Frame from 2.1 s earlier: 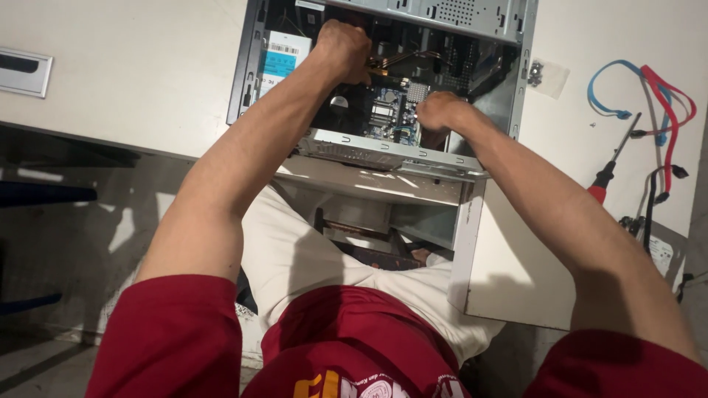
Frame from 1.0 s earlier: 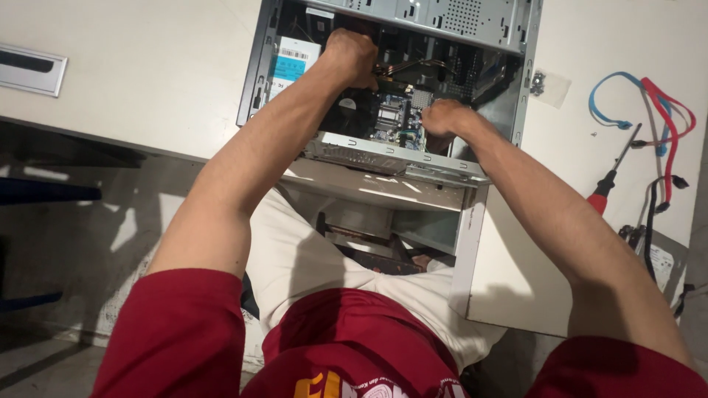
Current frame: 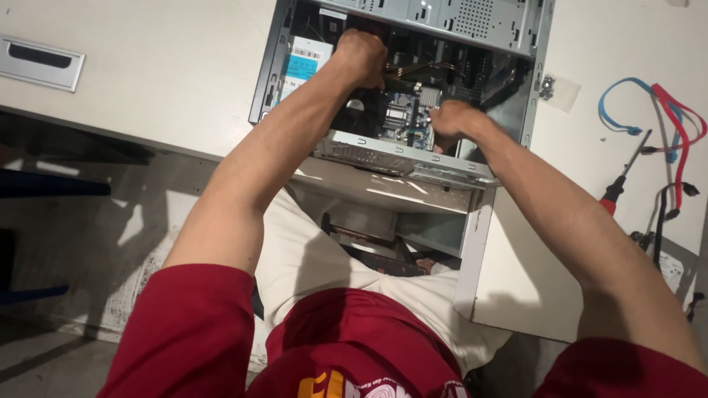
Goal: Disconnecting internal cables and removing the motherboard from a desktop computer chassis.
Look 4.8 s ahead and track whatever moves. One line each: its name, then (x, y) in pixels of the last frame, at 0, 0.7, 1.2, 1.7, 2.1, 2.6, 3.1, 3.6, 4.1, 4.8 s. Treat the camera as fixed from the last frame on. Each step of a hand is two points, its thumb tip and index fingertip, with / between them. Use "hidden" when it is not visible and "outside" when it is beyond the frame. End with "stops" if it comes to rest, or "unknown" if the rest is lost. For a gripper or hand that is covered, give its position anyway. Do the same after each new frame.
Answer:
right hand: (433, 111)/(444, 129) (432, 111)/(441, 127) (431, 115)/(437, 143) (436, 107)/(445, 130) (436, 107)/(445, 130) (437, 105)/(447, 119) (437, 105)/(448, 114) (392, 152)/(404, 154) (421, 165)/(404, 166) (413, 160)/(401, 161)

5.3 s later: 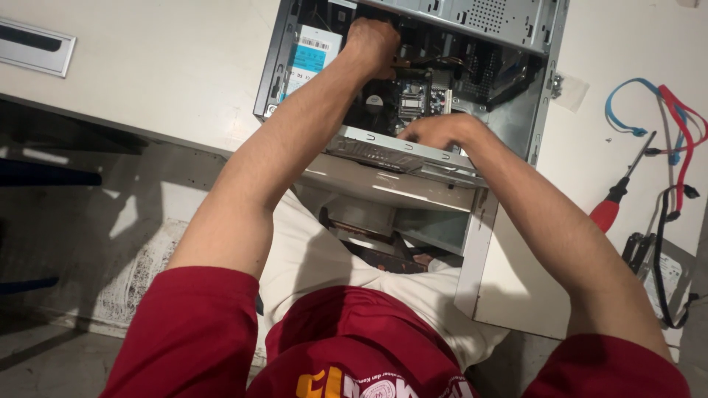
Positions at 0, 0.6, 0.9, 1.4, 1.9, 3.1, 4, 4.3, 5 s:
silver metal I/O shield plate: hidden (395, 136) (430, 71) (466, 52) (409, 126) hidden hidden hidden hidden
left hand: (382, 71)/(376, 54) (380, 73)/(373, 59) (387, 48)/(381, 43) (418, 73)/(438, 56) (377, 113)/(390, 119) (354, 139)/(355, 137) (345, 152)/(337, 141) (349, 153)/(337, 143) (343, 162)/(332, 152)
right hand: (417, 161)/(397, 150) (418, 137)/(423, 140) (469, 102)/(466, 105) (446, 110)/(440, 101) (448, 123)/(433, 124) (414, 159)/(406, 157) (407, 172)/(412, 172) (407, 173)/(413, 177) (405, 173)/(417, 181)

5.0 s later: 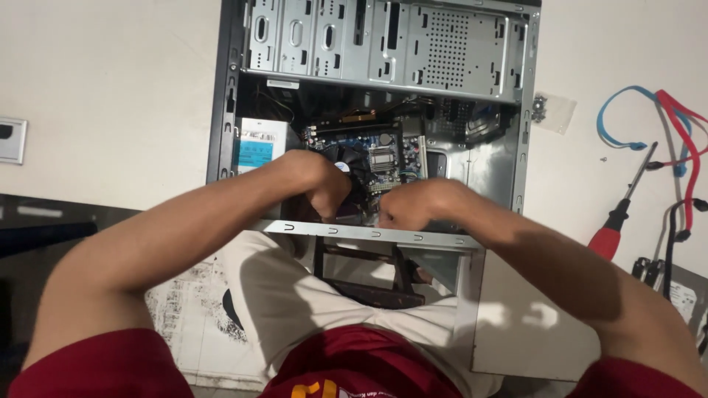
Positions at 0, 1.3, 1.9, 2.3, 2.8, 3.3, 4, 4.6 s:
left hand: (320, 225)/(310, 210) (326, 226)/(323, 205) (326, 219)/(320, 205) (327, 221)/(322, 207) (334, 210)/(321, 206) (355, 123)/(343, 116) (362, 150)/(338, 108) (365, 155)/(334, 109)
right hand: (386, 229)/(402, 232) (389, 228)/(390, 223) (386, 229)/(393, 228) (391, 234)/(379, 231) (393, 160)/(404, 165) (421, 141)/(444, 143) (437, 145)/(441, 137) (444, 145)/(451, 142)

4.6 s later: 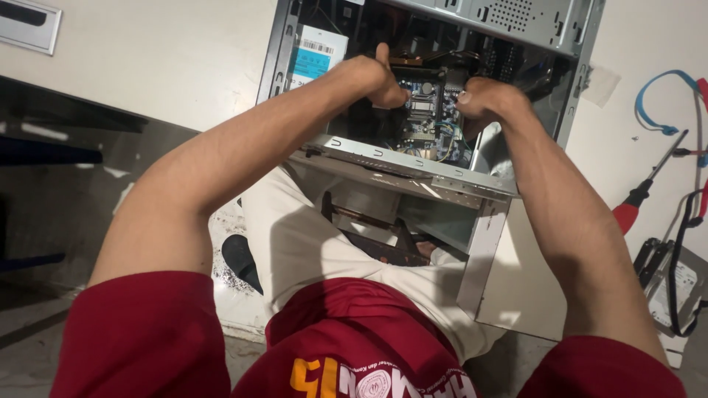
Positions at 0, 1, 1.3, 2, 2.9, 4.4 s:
left hand: (398, 97)/(372, 48) (412, 93)/(387, 30) (414, 91)/(394, 40) (411, 91)/(390, 70) (422, 59)/(392, 52) (427, 86)/(384, 59)
right hand: (471, 104)/(475, 105) (472, 123)/(465, 136) (466, 122)/(459, 138) (461, 114)/(464, 126) (470, 103)/(484, 105) (466, 91)/(473, 108)

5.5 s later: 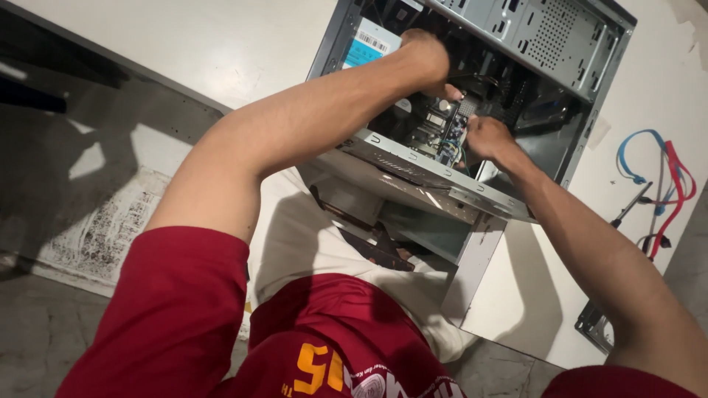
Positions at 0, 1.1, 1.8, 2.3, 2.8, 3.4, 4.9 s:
motherboard with black CPU fan: (426, 117) (428, 118) (423, 119) (424, 120) (424, 125) (423, 123) (412, 123)
left hand: (459, 103)/(417, 73) (453, 97)/(432, 75) (435, 108)/(420, 82) (416, 108)/(422, 78) (415, 107)/(417, 81) (417, 96)/(416, 72) (410, 75)/(405, 66)
right hand: (473, 120)/(470, 139) (475, 125)/(469, 152) (473, 123)/(465, 142) (471, 123)/(466, 160) (467, 136)/(467, 176) (465, 141)/(467, 163) (491, 106)/(492, 103)

